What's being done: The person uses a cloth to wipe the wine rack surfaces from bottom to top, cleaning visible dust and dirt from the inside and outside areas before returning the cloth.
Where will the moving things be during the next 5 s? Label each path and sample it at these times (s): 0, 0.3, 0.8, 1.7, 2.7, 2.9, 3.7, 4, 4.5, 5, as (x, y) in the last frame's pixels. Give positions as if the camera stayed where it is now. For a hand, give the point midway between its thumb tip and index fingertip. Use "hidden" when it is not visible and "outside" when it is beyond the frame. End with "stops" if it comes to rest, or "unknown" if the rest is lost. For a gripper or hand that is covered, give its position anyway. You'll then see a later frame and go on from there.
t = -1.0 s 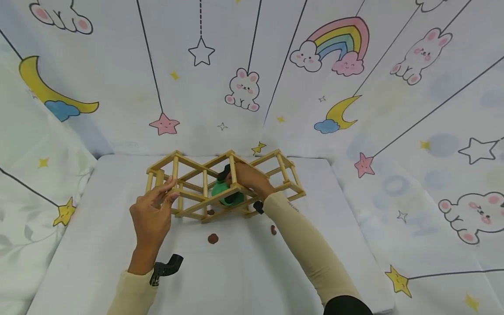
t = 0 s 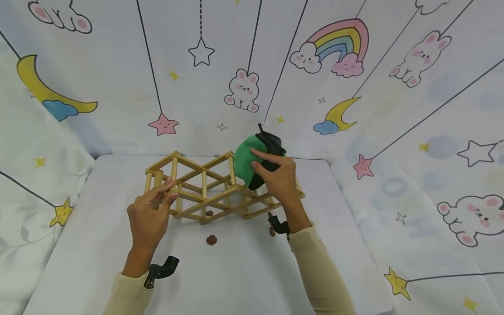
green and black cloth: (257, 159) (247, 168) (235, 182) (249, 178) (279, 180) (280, 179) (238, 172) (232, 170) (234, 168) (238, 169)
wooden wine rack: (222, 186) (222, 186) (223, 187) (233, 186) (259, 187) stops
left hand: (176, 187) (174, 188) (167, 194) (183, 188) (218, 192) (216, 192) (197, 194) stops
right hand: (252, 157) (253, 161) (237, 178) (252, 170) (280, 173) (281, 170) (233, 175) (229, 172) (232, 166) (237, 165)

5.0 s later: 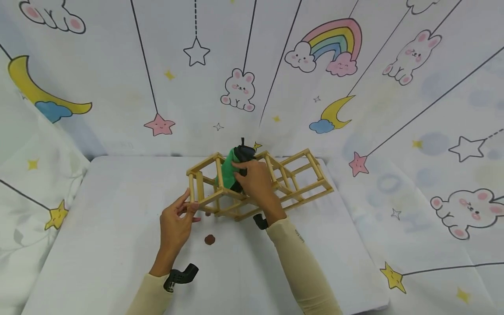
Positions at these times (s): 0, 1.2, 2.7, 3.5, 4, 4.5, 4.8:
green and black cloth: (235, 168) (195, 164) hidden (240, 166) (230, 177) (219, 188) (219, 188)
right hand: (234, 164) (201, 165) unknown

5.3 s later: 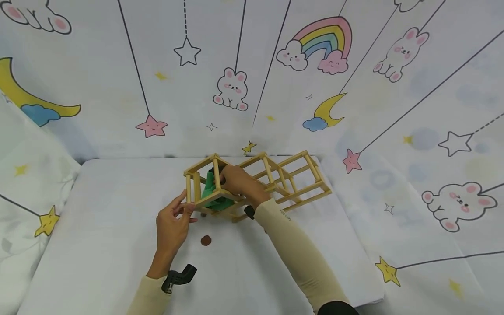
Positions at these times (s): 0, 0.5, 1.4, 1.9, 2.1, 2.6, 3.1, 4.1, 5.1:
green and black cloth: (216, 190) (222, 184) (269, 183) (256, 225) (253, 228) (246, 239) stops
wooden wine rack: (255, 186) (255, 185) (255, 183) (255, 183) (255, 183) (255, 183) (255, 184) (256, 185) (247, 179)
left hand: (191, 196) (192, 193) (189, 190) (191, 188) (197, 186) (215, 179) (219, 182) (220, 183) (210, 177)
right hand: (218, 189) (222, 179) (275, 184) (262, 224) (257, 227) (248, 241) (246, 244) (283, 226) (309, 173)

